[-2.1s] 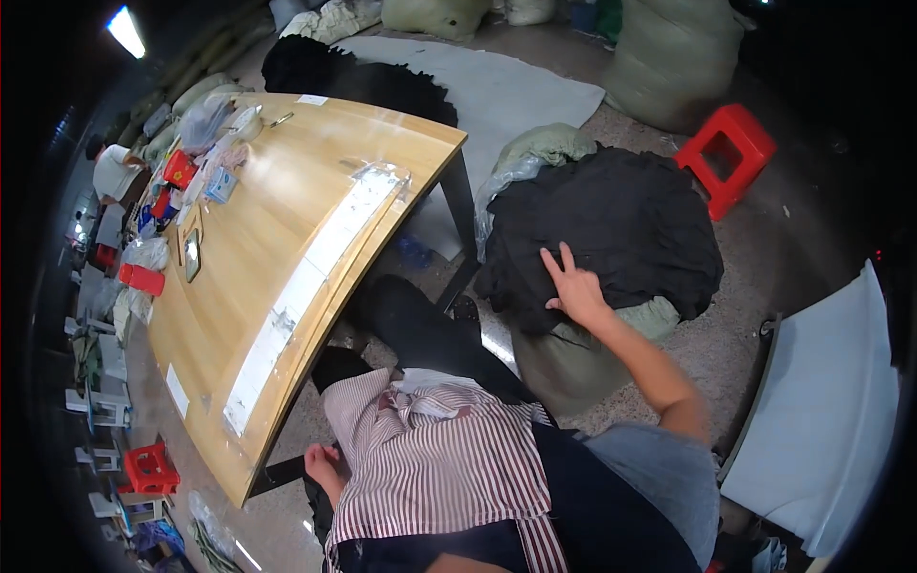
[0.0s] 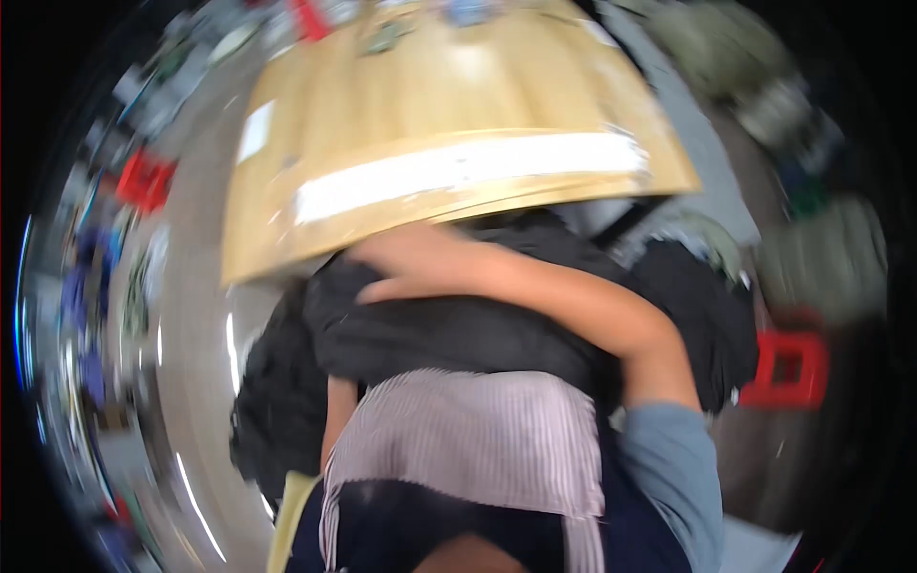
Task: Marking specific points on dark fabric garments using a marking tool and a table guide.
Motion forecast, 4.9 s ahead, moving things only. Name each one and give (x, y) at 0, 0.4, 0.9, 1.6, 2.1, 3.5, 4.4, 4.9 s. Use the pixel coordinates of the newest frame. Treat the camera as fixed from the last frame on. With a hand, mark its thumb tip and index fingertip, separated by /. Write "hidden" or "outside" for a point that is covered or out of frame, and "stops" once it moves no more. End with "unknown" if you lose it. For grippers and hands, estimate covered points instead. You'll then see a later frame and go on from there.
stack of black garments: (466, 318) (381, 308) (354, 312) (323, 317) stops
black garment: hidden hidden (424, 291) (567, 168) (531, 157) (590, 182) (402, 197) (422, 250)
left hand: (325, 354)/(330, 349) (262, 346)/(261, 335) (319, 311)/(315, 310) (315, 87)/(316, 89) (420, 131)/(406, 112) (492, 147)/(492, 145) (231, 141)/(255, 126) (329, 199)/(328, 199)
right hand: (355, 314)/(347, 282) (465, 316)/(462, 306) (552, 260)/(539, 255) outside (489, 215)/(502, 180) (554, 119)/(554, 112) (620, 68)/(616, 44) (465, 165)/(471, 158)

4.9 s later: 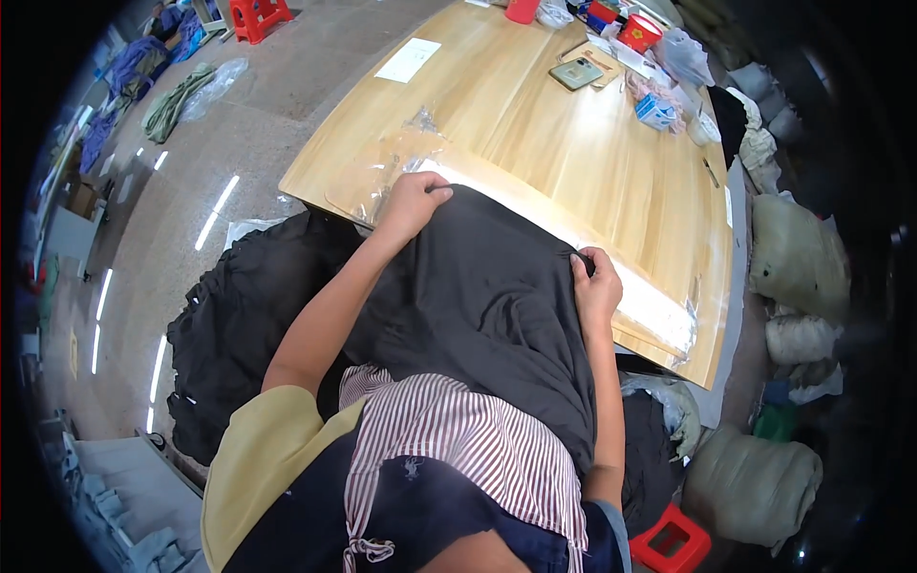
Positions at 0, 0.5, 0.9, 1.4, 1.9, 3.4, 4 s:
black garment: (494, 301) (502, 298) (499, 306) (497, 303) hidden (519, 333) (549, 325)
white marking chalk: hidden hidden (591, 254) (576, 231) (540, 230) hidden hidden
left hand: (450, 195)/(447, 192) (440, 190)/(430, 181) (536, 295)/(548, 262) (539, 289)/(547, 256) unknown
right hand: (577, 258)/(584, 255) (576, 258)/(581, 256) (592, 256)/(593, 250) (575, 228)/(577, 212) (537, 229)/(541, 229) (562, 298)/(555, 308) (631, 347)/(645, 312)

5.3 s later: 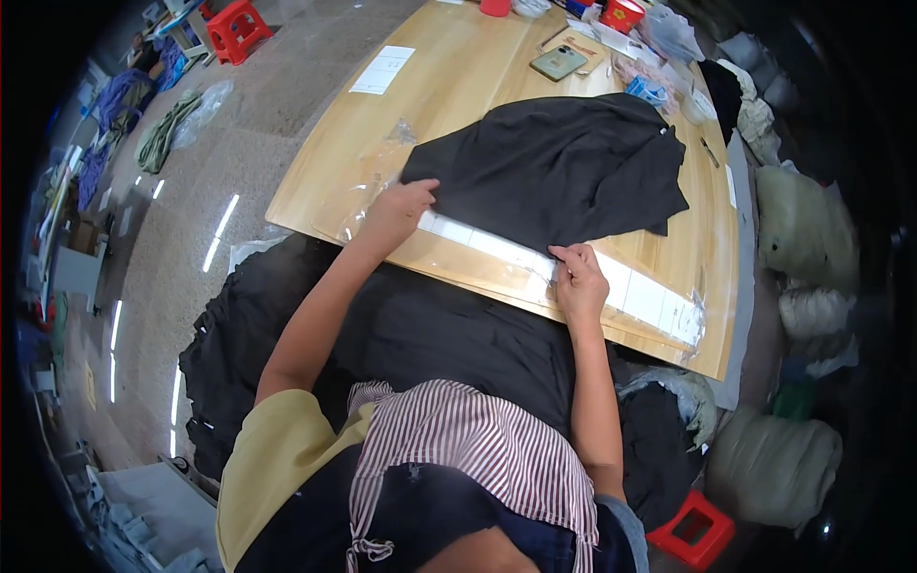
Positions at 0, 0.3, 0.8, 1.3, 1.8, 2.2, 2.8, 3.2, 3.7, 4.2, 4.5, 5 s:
black garment: (552, 169) (552, 164) (552, 167) (548, 166) (550, 170) (556, 161) (467, 91) (289, 376) (271, 369) (271, 369) (271, 369) hidden
black garment: hidden hidden hidden hidden hidden hidden hidden hidden hidden (380, 343) (494, 345) (572, 306)
white marking chalk: hidden hidden (589, 240) (532, 235) (501, 212) (535, 182) (630, 234) (624, 229) (561, 290) (482, 315) (515, 322) (565, 331)
left hand: (422, 209)/(431, 202) (516, 265)/(524, 242) (527, 289)/(536, 252) (526, 286)/(530, 256) (535, 284)/(537, 261) (535, 266)/(536, 256) (248, 142)/(249, 145) (328, 472)/(330, 473) (344, 325)/(340, 307) (330, 326)/(335, 330) (526, 346)/(515, 344) (501, 296)/(514, 277)
right hand: (566, 263)/(557, 251) (566, 259)/(556, 246) (595, 237)/(582, 236) (531, 241)/(528, 231) (501, 218)/(498, 208) (527, 186)/(527, 186) (620, 231)/(618, 237) (614, 225)/(612, 229) (555, 292)/(550, 283) (471, 325)/(464, 323) (498, 302)/(520, 225) (664, 245)/(667, 243)

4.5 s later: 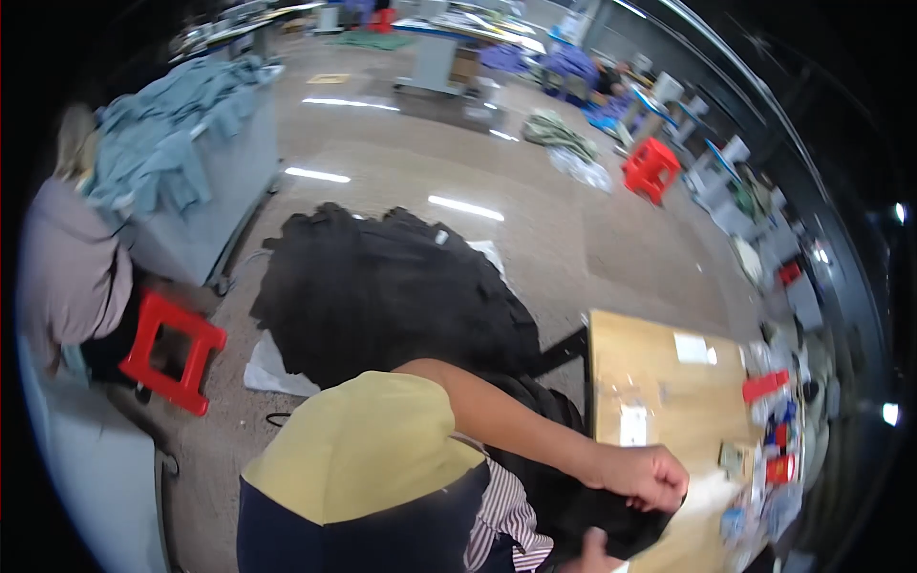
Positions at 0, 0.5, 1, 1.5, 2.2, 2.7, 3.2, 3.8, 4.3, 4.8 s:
black garment: (602, 509) (594, 548) (592, 549) outside (559, 511) (573, 487) (548, 526) (554, 523) (570, 497) (572, 489)
white marking chalk: (587, 516) (585, 551) outside hidden hidden hidden hidden hidden hidden hidden
left hand: (672, 512)/(664, 509) (585, 500)/(600, 501) (596, 521)/(607, 517) (699, 424)/(720, 434) (610, 444)/(606, 436) (629, 420)/(627, 423) (617, 506)/(626, 505) (613, 500)/(621, 499) (615, 486)/(624, 488) (592, 509)/(608, 512)
right hand: (606, 499)/(656, 486) outside (571, 569)/(582, 571) unknown

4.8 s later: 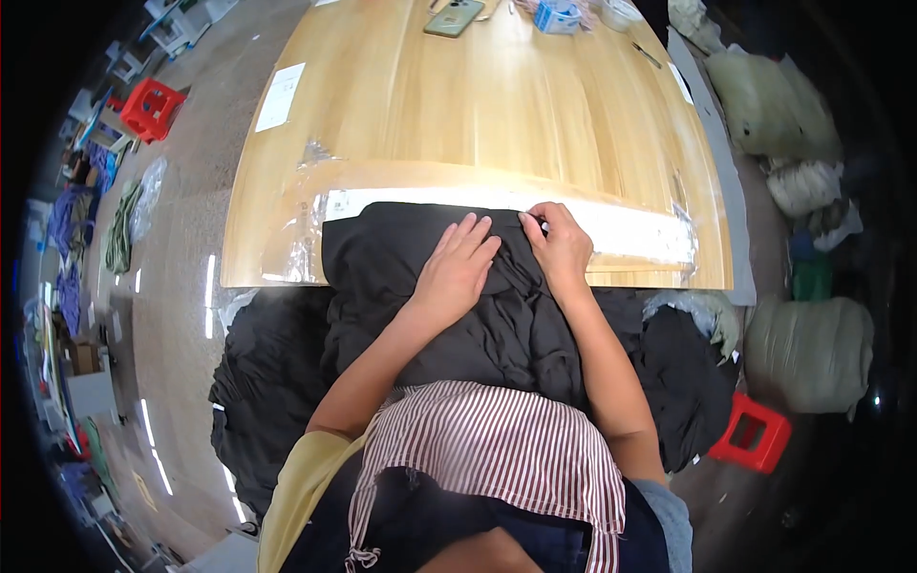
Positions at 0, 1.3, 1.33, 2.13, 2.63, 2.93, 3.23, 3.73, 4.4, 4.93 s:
black garment: (451, 294) (440, 283) (438, 283) (496, 286) (542, 341) (552, 362) (550, 244) (518, 104) (480, 138) (476, 134)
left hand: (486, 263)/(495, 240) (494, 260)/(498, 231) (491, 259)/(496, 230) (446, 176)/(441, 170) (482, 270)/(495, 255) (506, 281)/(503, 282) (490, 83)/(484, 105) (360, 128)/(368, 119) (350, 204)/(348, 199) (339, 209)/(344, 208)
right hand: (525, 217)/(535, 215) (429, 203)/(429, 195) (428, 204)/(427, 196) (486, 264)/(474, 253) (493, 316)/(498, 338) (594, 363)/(578, 334) (707, 163)/(701, 122) (556, 169)/(558, 160) (514, 221)/(500, 212) (513, 218)/(498, 212)

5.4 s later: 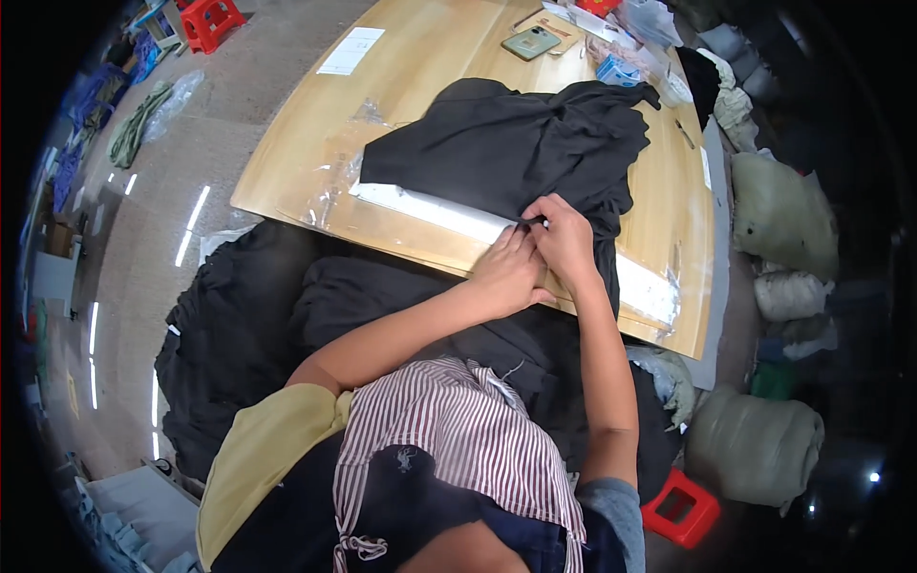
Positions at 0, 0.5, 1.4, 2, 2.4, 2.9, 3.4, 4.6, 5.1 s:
black garment: (523, 150) (524, 153) (519, 150) (518, 150) (524, 148) (557, 149) (230, 368) hidden hidden
black garment: hidden hidden hidden hidden hidden hidden hidden (571, 308) (563, 290)
white marking chalk: hidden hidden (503, 215) (506, 196) (452, 191) (549, 266) (505, 297) (637, 306) (606, 329)
left hand: (548, 280)/(548, 242) (501, 265)/(504, 233) (504, 271)/(503, 229) (509, 267)/(504, 228) (503, 263)/(506, 238) (493, 124)/(491, 123) (295, 450)/(291, 451) (532, 297)/(564, 271) (534, 266)/(531, 261)
right hand: (539, 223)/(532, 216) (531, 232)/(523, 222) (500, 218)/(497, 211) (493, 200)/(502, 202) (450, 193)/(452, 186) (542, 260)/(533, 266) (493, 294)/(485, 295) (626, 287)/(628, 277) (595, 313)/(594, 305)

